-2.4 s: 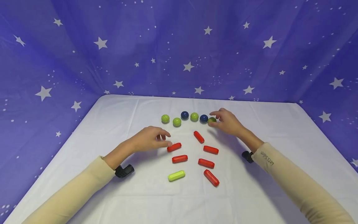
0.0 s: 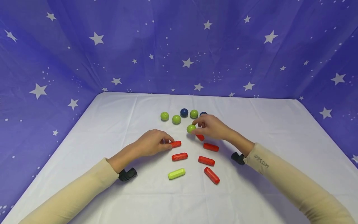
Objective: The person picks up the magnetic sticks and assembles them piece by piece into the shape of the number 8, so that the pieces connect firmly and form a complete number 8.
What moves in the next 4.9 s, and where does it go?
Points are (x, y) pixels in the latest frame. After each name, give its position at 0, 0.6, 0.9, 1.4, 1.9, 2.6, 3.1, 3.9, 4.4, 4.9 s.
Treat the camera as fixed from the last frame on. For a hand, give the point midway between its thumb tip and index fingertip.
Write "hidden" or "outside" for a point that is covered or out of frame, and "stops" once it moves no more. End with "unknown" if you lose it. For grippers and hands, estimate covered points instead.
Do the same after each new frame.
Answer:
green magnetic ball: (164, 116) (164, 116) (164, 116) (164, 116) (164, 116) (164, 116) (164, 116) (165, 117) (166, 122) (167, 132)
red magnetic stick: (175, 144) (175, 145) (175, 145) (176, 135) (182, 132) stops
left hand: (172, 146) (172, 146) (172, 146) (173, 137) (178, 134) (178, 134) (166, 111) (164, 115) (166, 121) (166, 132)

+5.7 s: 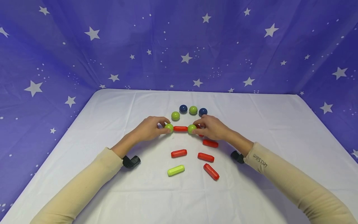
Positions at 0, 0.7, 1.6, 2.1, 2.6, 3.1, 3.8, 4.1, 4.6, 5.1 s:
red magnetic stick: (179, 153) (179, 153) (179, 154) (171, 143) (162, 137) (168, 139) stops

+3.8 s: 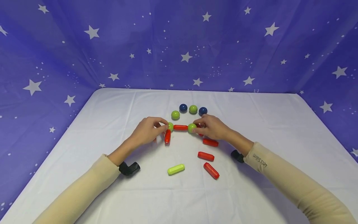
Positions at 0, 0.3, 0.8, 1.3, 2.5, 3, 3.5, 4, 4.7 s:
green magnetic ball: (176, 115) (176, 115) (176, 115) (177, 116) (167, 140) (167, 150) stops
left hand: (168, 127) (171, 113) (175, 111) (176, 115) (165, 140) (167, 150) (171, 146) (170, 149) (170, 149)

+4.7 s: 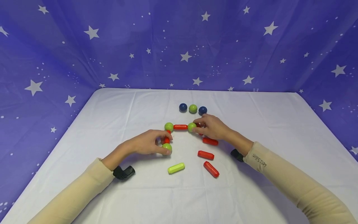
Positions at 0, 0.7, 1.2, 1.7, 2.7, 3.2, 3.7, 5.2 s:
red magnetic stick: (200, 129) (200, 129) (200, 129) (202, 128) (190, 144) (181, 147) stops
right hand: (192, 128) (192, 128) (198, 129) (202, 128) (190, 146) (181, 148) (179, 149) (191, 106)

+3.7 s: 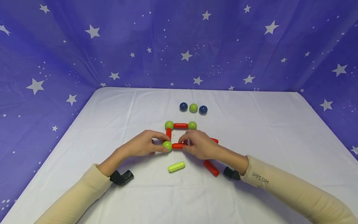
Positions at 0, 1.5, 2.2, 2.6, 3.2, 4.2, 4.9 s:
green magnetic ball: (194, 108) (194, 108) (193, 109) (191, 111) (191, 137) (193, 147) (193, 147)
right hand: (179, 147) (192, 105) (192, 108) (190, 110) (190, 137) (192, 149) (200, 142)

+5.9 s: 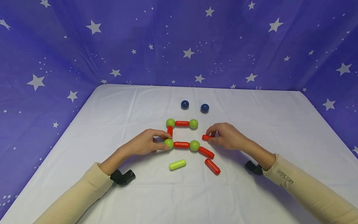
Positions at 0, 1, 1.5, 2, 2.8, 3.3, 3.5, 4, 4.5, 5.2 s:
red magnetic stick: (209, 138) (207, 137) (204, 136) (198, 134) (195, 134) stops
right hand: (207, 139) (203, 134) (200, 136) (195, 134) (192, 134) (191, 136) (190, 136) (190, 136) (191, 141) (194, 146)

